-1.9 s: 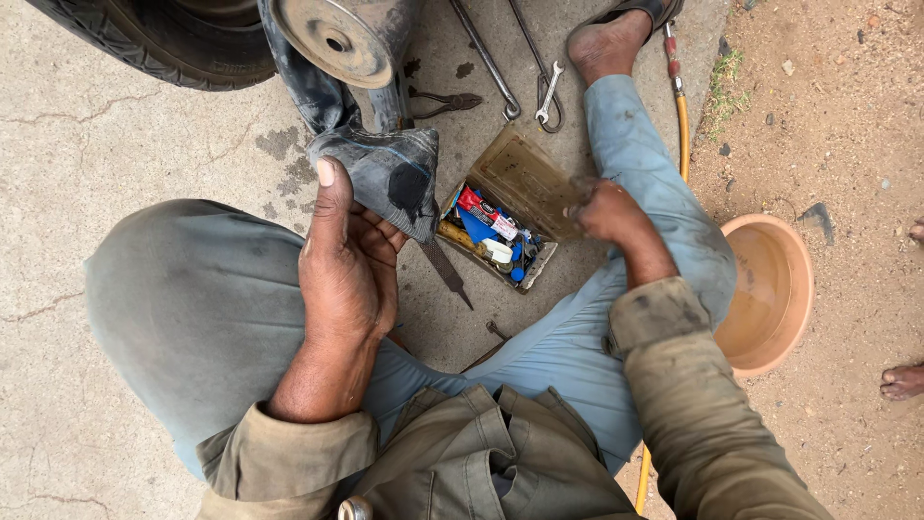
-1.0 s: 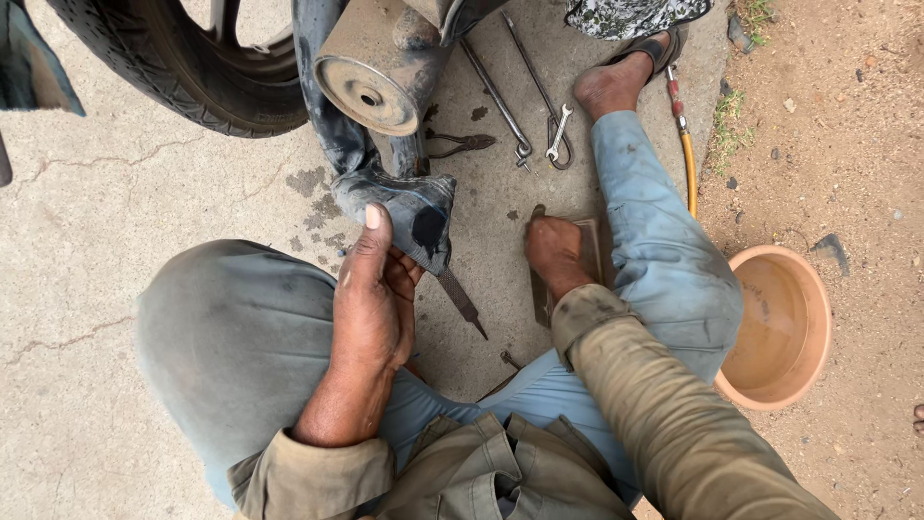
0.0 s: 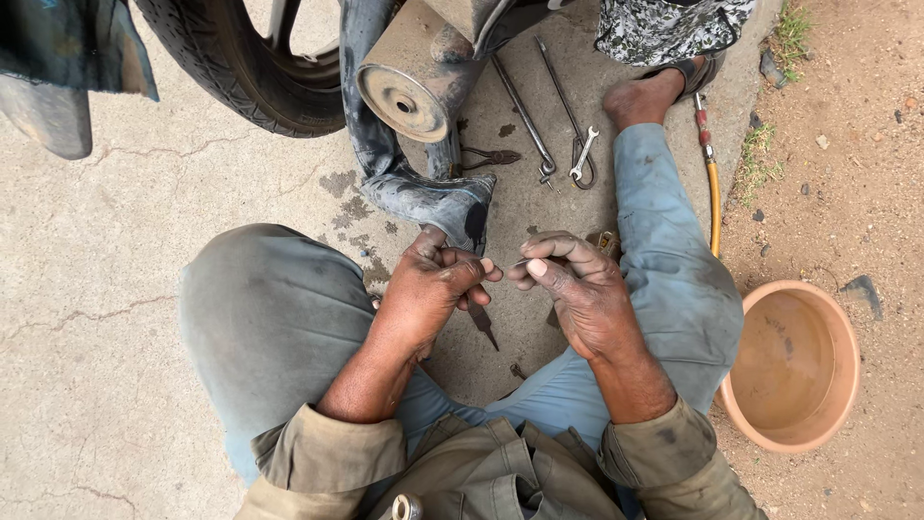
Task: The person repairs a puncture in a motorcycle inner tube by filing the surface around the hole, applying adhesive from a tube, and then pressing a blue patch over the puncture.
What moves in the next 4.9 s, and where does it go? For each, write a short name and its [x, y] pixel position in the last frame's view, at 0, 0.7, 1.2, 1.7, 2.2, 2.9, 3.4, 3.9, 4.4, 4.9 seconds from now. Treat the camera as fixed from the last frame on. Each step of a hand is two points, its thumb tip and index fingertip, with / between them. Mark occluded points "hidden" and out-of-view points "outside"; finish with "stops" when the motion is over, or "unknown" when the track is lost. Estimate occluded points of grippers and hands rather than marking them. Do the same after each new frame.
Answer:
grey-black rubber inner tube: [409, 195] [401, 195] [396, 194] [398, 192] [401, 192] [401, 196] [400, 194] [398, 194] [398, 196] [381, 194]
round black tube patch with blue backing: [520, 264] [509, 266] [498, 293] [506, 275] [513, 259] [506, 266] [499, 265] [486, 268] [493, 265] [476, 254]
left hand: [485, 262]/[464, 253] [489, 269]/[460, 247] [486, 267]/[458, 250] [482, 258]/[459, 239] [492, 268]/[451, 213] [492, 272]/[461, 228] [486, 275]/[465, 246] [481, 273]/[462, 247] [477, 280]/[458, 248] [459, 272]/[442, 241]
right hand: [540, 268]/[535, 253] [530, 271]/[512, 246] [507, 302]/[498, 253] [511, 298]/[491, 251] [530, 262]/[514, 240] [523, 268]/[507, 249] [512, 269]/[499, 248] [513, 268]/[500, 261] [554, 233]/[544, 233] [566, 232]/[562, 218]

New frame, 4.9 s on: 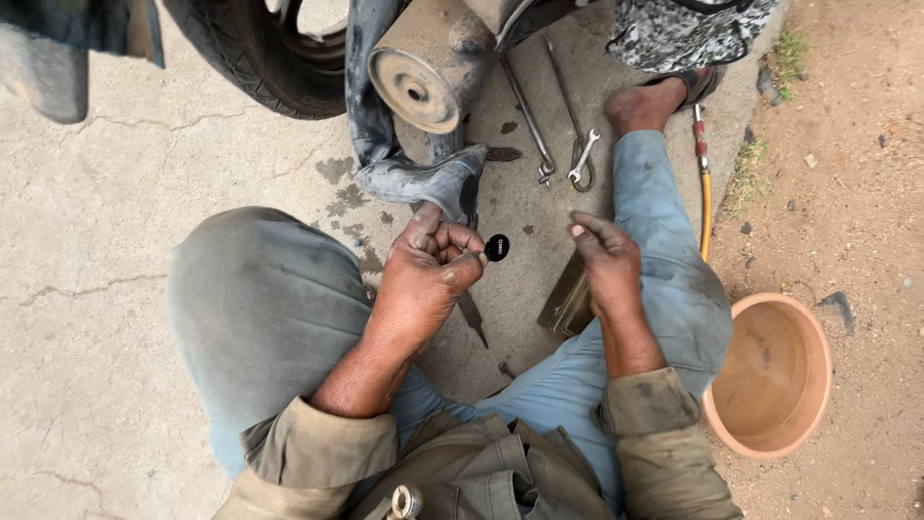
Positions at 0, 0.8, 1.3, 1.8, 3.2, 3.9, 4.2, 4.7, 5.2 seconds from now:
round black tube patch with blue backing: [497, 247] [532, 270] [520, 271] [510, 265] [520, 263] [522, 261] [547, 257] [574, 231] [512, 176]
left hand: [478, 265]/[463, 232] [495, 258]/[473, 218] [499, 276]/[475, 214] [498, 264]/[482, 230] [501, 259]/[477, 240] [501, 257]/[468, 211] [488, 255]/[472, 219] [457, 222]/[445, 233] [375, 203]/[416, 192]
right hand: [580, 230]/[577, 216] [547, 276]/[544, 261] [532, 276]/[526, 257] [538, 259]/[521, 257] [542, 263]/[532, 252] [529, 264]/[535, 253] [558, 263]/[563, 247] [591, 236]/[598, 223] [523, 191]/[525, 174]

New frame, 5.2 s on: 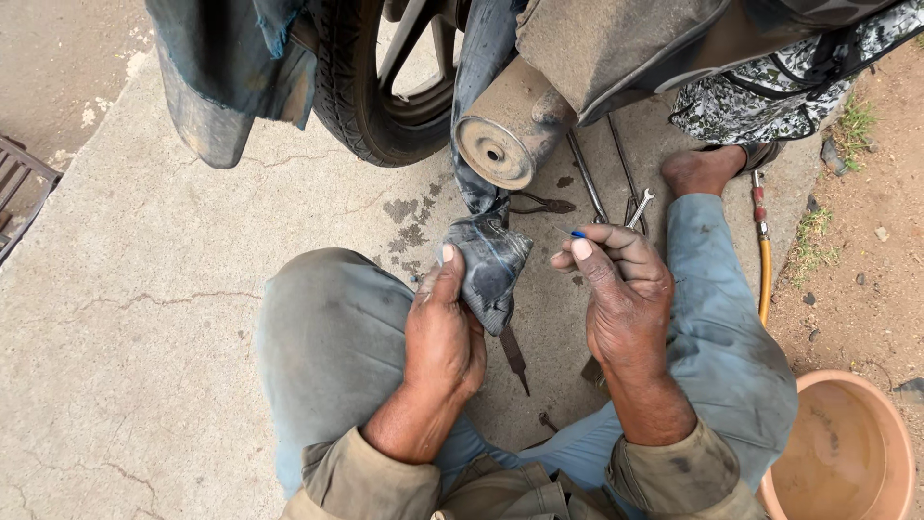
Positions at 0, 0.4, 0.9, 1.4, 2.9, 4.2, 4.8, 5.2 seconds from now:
grey-black rubber inner tube: [484, 238] [468, 222] [462, 217] [467, 231] [475, 240] [471, 245] stops
round black tube patch with blue backing: [573, 234] [549, 181] [538, 175] [581, 191] [534, 292] [536, 296] [519, 302] [531, 292]
left hand: [445, 248]/[481, 240] [450, 238]/[486, 233] [443, 238]/[481, 231] [453, 254]/[492, 258] [482, 267]/[504, 305] [478, 273]/[507, 302] [471, 269]/[503, 298] [497, 291]/[506, 283]
right hand: [583, 249]/[585, 232] [551, 198]/[561, 190] [543, 192]/[555, 182] [586, 209]/[599, 200] [541, 312]/[547, 306] [553, 314]/[556, 301] [526, 322]/[538, 309] [541, 309]/[544, 301]

